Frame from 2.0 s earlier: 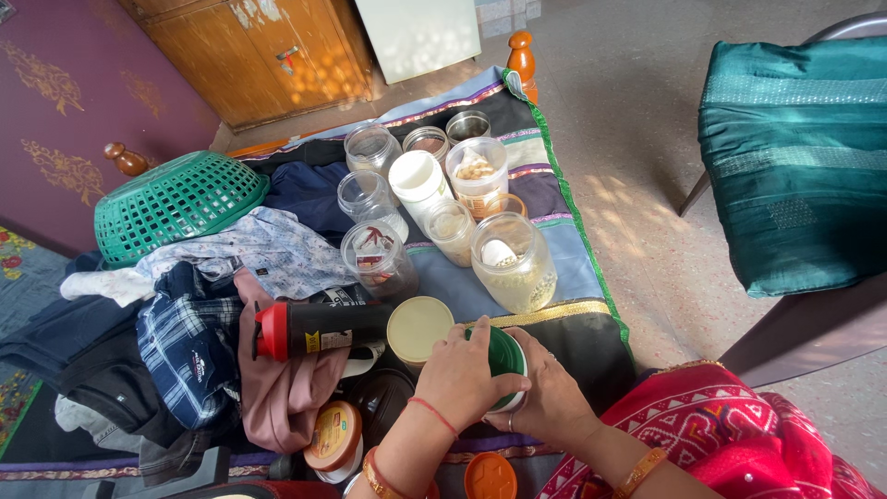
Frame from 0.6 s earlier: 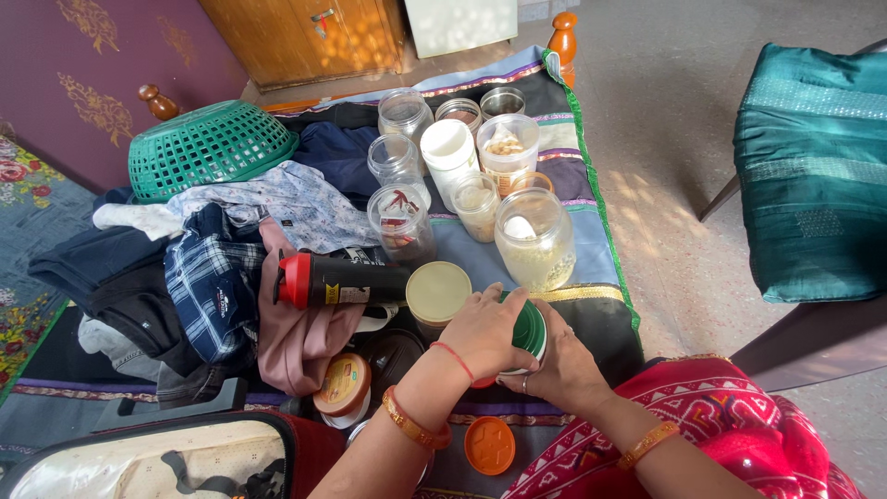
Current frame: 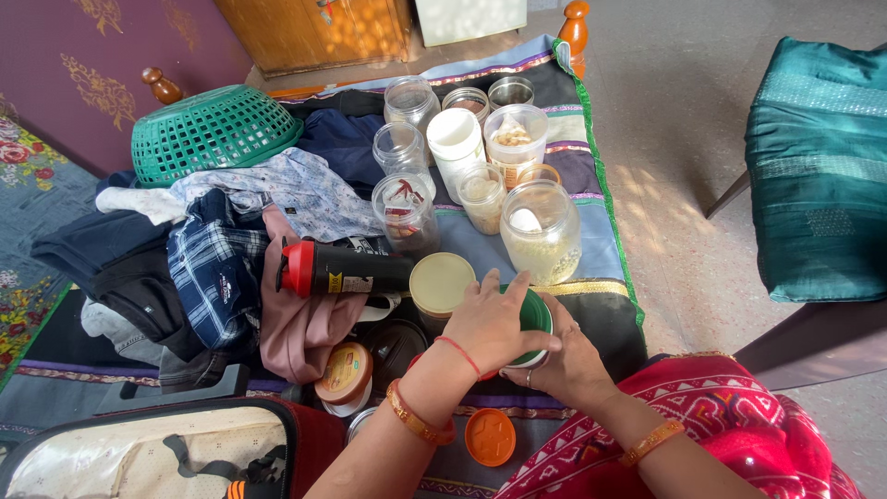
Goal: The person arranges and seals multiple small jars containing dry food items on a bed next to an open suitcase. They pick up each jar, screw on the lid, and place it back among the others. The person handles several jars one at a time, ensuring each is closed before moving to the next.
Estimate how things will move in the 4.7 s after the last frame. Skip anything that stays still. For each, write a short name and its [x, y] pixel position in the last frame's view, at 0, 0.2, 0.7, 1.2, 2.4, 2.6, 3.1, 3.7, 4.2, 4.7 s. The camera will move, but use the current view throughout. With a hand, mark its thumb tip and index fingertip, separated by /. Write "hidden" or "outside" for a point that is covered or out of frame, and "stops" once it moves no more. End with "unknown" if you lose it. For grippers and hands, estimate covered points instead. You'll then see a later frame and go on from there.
left hand: [555, 351]/[522, 273] [554, 344]/[521, 279] [551, 348]/[525, 286] [552, 349]/[524, 286] [548, 345]/[523, 284] [550, 353]/[526, 288] [554, 361]/[536, 290] [549, 375]/[565, 299] [567, 352]/[546, 289] [551, 368]/[560, 301]
right hand: [503, 374]/[530, 294] [505, 378]/[533, 293] [506, 379]/[542, 294] [506, 381]/[535, 296] [511, 380]/[535, 293] [509, 384]/[537, 297] [513, 381]/[549, 299] [511, 378]/[554, 297] [516, 376]/[560, 290] [518, 374]/[560, 291]

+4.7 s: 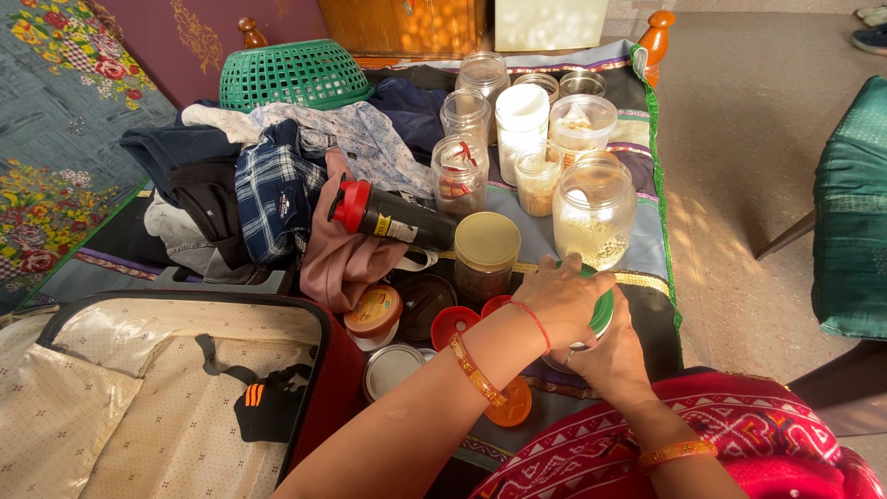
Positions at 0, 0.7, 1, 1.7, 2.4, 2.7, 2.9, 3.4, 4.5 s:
left hand: [588, 348]/[608, 286] [612, 340]/[603, 281] [599, 345]/[616, 277] [617, 337]/[614, 273] [616, 340]/[623, 263] [622, 340]/[615, 267] [611, 342]/[618, 272] [614, 346]/[619, 266] [626, 342]/[611, 258]

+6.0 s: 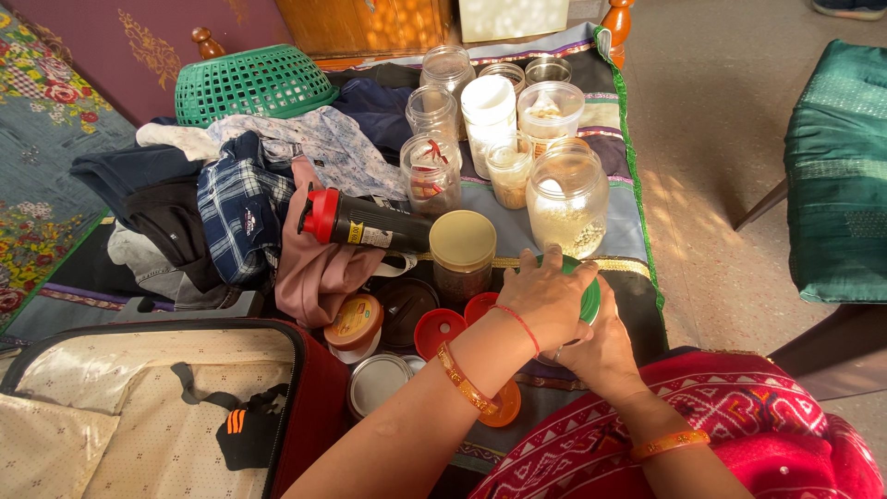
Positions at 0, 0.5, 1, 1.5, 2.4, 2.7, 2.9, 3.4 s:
left hand: [582, 338]/[593, 266] [610, 329]/[588, 251] [589, 335]/[590, 265] [601, 329]/[588, 251] [605, 333]/[590, 253] [593, 335]/[590, 261] [586, 337]/[593, 265] [605, 333]/[591, 257]
right hand: [537, 349]/[594, 269] [539, 353]/[581, 281] [534, 349]/[594, 270] [534, 350]/[575, 277] [536, 354]/[585, 277] [537, 352]/[598, 274] stops

